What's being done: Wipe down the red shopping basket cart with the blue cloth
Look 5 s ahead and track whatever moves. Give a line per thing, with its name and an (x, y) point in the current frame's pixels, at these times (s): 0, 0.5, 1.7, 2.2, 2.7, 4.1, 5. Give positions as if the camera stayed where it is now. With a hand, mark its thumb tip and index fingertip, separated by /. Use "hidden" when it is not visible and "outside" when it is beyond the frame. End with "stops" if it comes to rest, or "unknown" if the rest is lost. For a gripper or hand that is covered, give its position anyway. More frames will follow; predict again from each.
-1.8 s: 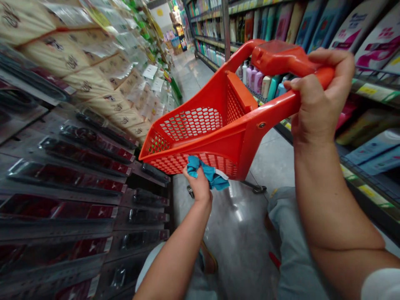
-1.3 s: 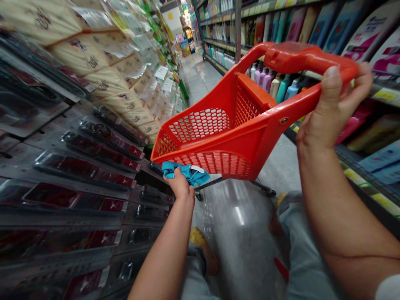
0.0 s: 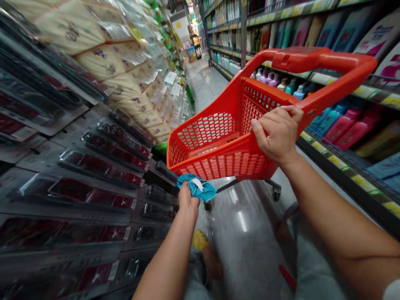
red shopping basket cart: (233, 135) (237, 131) (248, 122) (246, 122) (249, 123) (227, 124) (223, 127)
blue cloth: (197, 186) (198, 181) (206, 166) (235, 183) (205, 164) hidden (237, 180)
left hand: (186, 174)/(190, 176) (194, 173)/(190, 172) (203, 161)/(198, 160) (229, 172)/(224, 170) (203, 157)/(200, 154) unknown
right hand: (252, 121)/(256, 134) (249, 127)/(249, 133) (223, 160)/(234, 166) (225, 155)/(236, 161) (241, 162)/(257, 168) (238, 150)/(250, 160) (241, 152)/(260, 163)

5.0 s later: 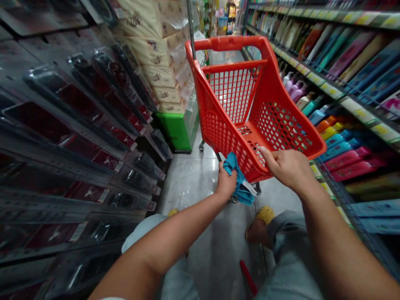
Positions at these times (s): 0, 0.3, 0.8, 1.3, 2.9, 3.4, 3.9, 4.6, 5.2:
red shopping basket cart: (247, 117) (248, 117) (249, 118) (250, 121) (252, 123) (252, 124) (252, 124) (254, 125) (255, 127)
blue cloth: (238, 178) (250, 188) (244, 171) (247, 164) (226, 158) (225, 159) (224, 160) (235, 140) (228, 136)
left hand: (238, 171)/(231, 164) (247, 180)/(239, 174) (244, 171)/(238, 162) (246, 155)/(239, 150) (223, 147)/(219, 146) unknown
right hand: (259, 150)/(270, 169) (262, 150)/(273, 170) (251, 147)/(259, 163) (261, 151)/(268, 160) (264, 141)/(271, 162) stops

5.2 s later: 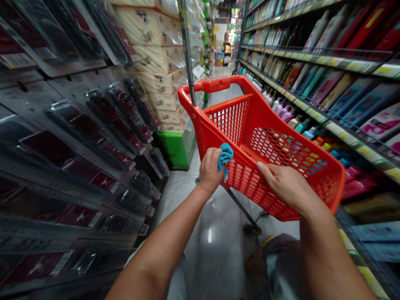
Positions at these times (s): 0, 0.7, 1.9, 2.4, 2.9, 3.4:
red shopping basket cart: (249, 150) (248, 152) (243, 152) (245, 152) (243, 152) (237, 154)
blue cloth: (225, 157) (197, 138) (192, 169) (196, 173) (200, 177) (181, 163)
left hand: (221, 161)/(222, 151) (195, 142)/(193, 131) (187, 162)/(183, 158) unknown
right hand: (257, 165)/(264, 182) (270, 167)/(283, 188) (252, 165)/(264, 179) (252, 164)/(264, 176) (254, 164)/(266, 179) (264, 161)/(274, 178)

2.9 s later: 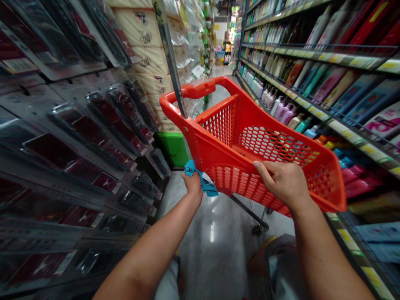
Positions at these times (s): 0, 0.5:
blue cloth: (201, 178) (181, 164)
left hand: (194, 165)/(192, 164) (180, 155)/(175, 149)
right hand: (255, 164)/(267, 179) (265, 161)/(275, 178)

